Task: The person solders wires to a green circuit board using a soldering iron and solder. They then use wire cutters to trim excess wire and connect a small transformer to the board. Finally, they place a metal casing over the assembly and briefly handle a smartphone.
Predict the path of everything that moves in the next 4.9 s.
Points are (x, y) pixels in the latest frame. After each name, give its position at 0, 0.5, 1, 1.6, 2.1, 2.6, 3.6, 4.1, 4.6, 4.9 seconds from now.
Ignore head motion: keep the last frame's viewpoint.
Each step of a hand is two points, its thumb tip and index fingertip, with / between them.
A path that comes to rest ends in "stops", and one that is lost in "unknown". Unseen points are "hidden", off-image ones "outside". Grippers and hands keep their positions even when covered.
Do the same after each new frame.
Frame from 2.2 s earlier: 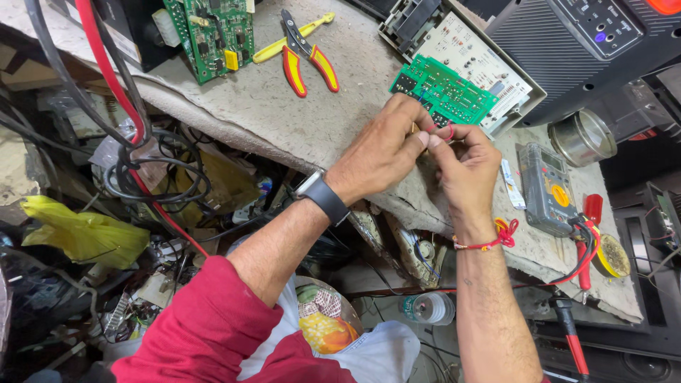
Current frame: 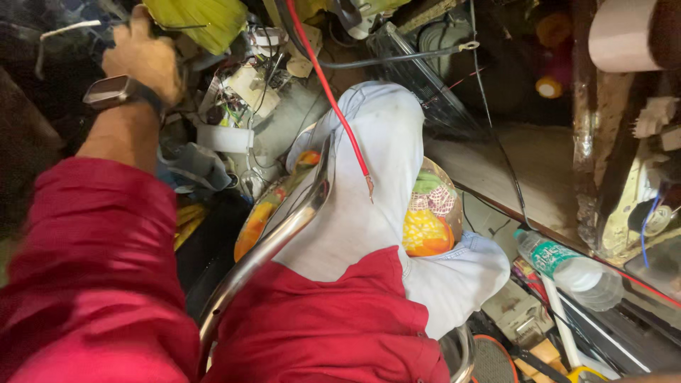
white power cord with two black leads: (70, 28) (69, 52) (189, 111) (236, 185) (572, 320) (515, 290) outside outside outside outside
left hand: (176, 79)/(170, 41) (148, 64)/(139, 45) (148, 111)/(151, 84) (352, 310)/(358, 301) (523, 228)/(553, 196) (511, 242)/(488, 229) (580, 195)/(591, 189) unknown

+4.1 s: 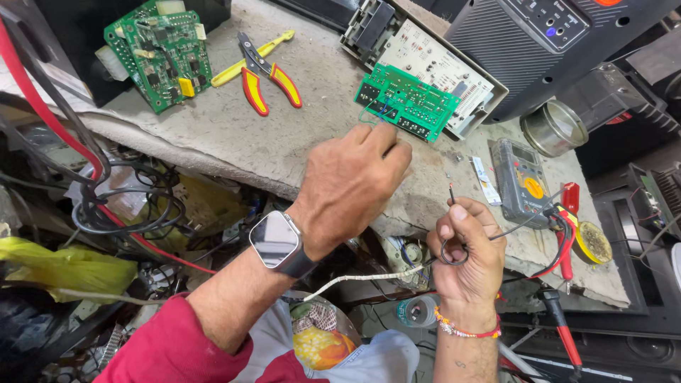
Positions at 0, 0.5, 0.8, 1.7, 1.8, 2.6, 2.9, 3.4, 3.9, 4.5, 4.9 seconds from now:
white power cord with two black leads: (410, 271) (400, 265) (387, 263) (382, 251) stops
left hand: (397, 174)/(397, 158) (362, 178)/(356, 175) (352, 186)/(345, 186) (363, 196)/(365, 180) (364, 196)/(366, 179) (368, 196)/(364, 190) (385, 179)/(371, 190) (364, 193)/(373, 176) (385, 188)/(383, 179) (363, 170)/(368, 163) (375, 192)/(371, 183)
right hand: (460, 212)/(456, 205) (439, 201)/(434, 197) (402, 201)/(402, 192) (389, 186)/(385, 185) (390, 186)/(387, 185) (391, 179)/(384, 184) (393, 179)/(389, 184) (400, 176)/(396, 182) (403, 174)/(399, 182) (402, 175)/(400, 181) (401, 178)/(396, 186)

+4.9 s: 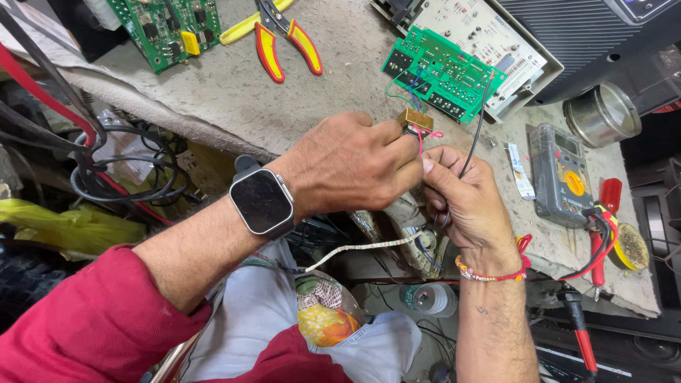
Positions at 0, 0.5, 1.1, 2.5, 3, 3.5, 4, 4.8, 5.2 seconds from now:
white power cord with two black leads: (402, 242) (401, 240) (401, 241) (386, 249) (383, 278) (387, 283) (380, 277) (375, 276) (371, 272)
left hand: (397, 176)/(394, 166) (422, 162)/(408, 182) (406, 177)/(403, 169) (420, 151)/(403, 137) (441, 171)/(447, 153) (440, 187)/(450, 170) (434, 197)/(449, 170) (441, 179)/(445, 172) (443, 175)/(443, 169)
right hand: (427, 161)/(420, 170) (430, 161)/(424, 167) (431, 160)/(426, 168) (427, 147)/(444, 125) (464, 161)/(470, 155) (468, 177)/(471, 171) (468, 168)/(475, 167) (474, 171)/(475, 162) (463, 167)/(466, 160)

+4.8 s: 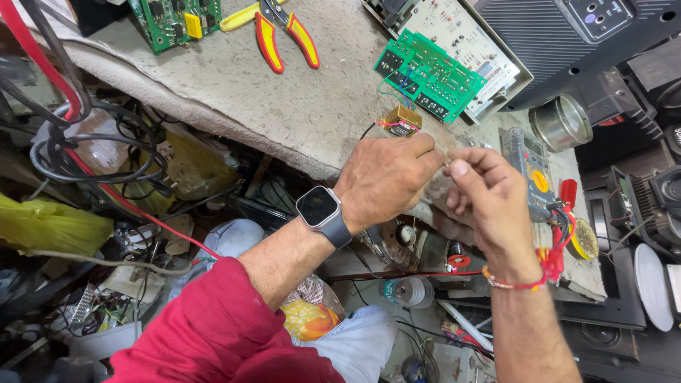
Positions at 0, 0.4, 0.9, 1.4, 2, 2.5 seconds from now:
right hand: (456, 167)/(457, 159) (447, 163)/(451, 156) (448, 164)/(441, 173) (446, 166)/(445, 156) (446, 164)/(440, 169) (442, 165)/(446, 162)

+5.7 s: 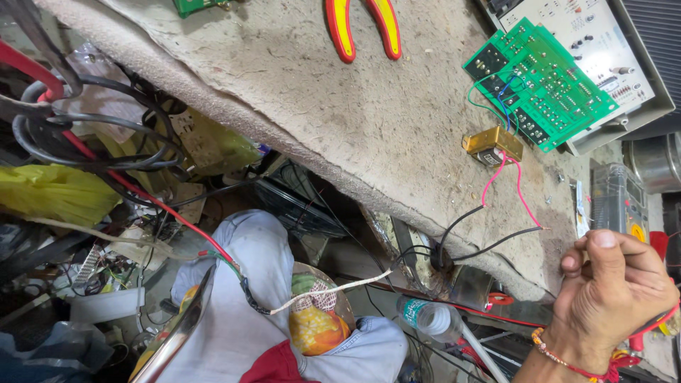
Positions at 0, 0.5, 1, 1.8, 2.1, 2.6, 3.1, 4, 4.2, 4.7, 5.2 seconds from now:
control panel casing with silver edge and black front: (580, 48) (580, 48) (580, 48) (580, 48) (580, 34) (555, 44) (570, 34) (559, 50) (557, 49) (575, 45) (582, 29)
green circuit board with black relays: (541, 85) (541, 85) (541, 85) (541, 85) (541, 85) (541, 85) (536, 94) (530, 96) (530, 95) (535, 94) (552, 78)
right hand: (603, 234)/(598, 244) (598, 232)/(593, 239) (593, 221)/(591, 223) outside (673, 114)/(640, 114) (595, 132)/(614, 109) (615, 144)/(671, 119) (617, 149)/(667, 120) (616, 149)/(666, 120) (623, 148)/(670, 123) (629, 137)/outside

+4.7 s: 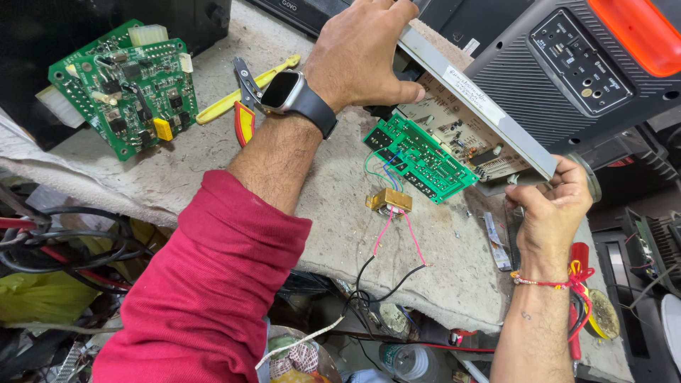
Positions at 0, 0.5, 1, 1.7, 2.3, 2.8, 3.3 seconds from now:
control panel casing with silver edge and black front: (455, 111) (451, 102) (451, 100) (449, 98) (453, 97) (457, 101) (438, 109)
green circuit board with black relays: (420, 156) (426, 145) (426, 144) (425, 145) (426, 147) (433, 146) (396, 140)
left hand: (414, 90)/(409, 14) (417, 82)/(397, 27) (421, 78)/(397, 23) (406, 70)/(384, 10) (400, 78)/(395, 27) (414, 23)/(396, 16) (390, 41)/(384, 26)
right hand: (512, 183)/(539, 159) (515, 173)/(553, 157) (455, 193)/(506, 148) (564, 165)/(563, 166) (546, 159)/(507, 153) (553, 178)/(562, 157) (489, 187)/(539, 138)

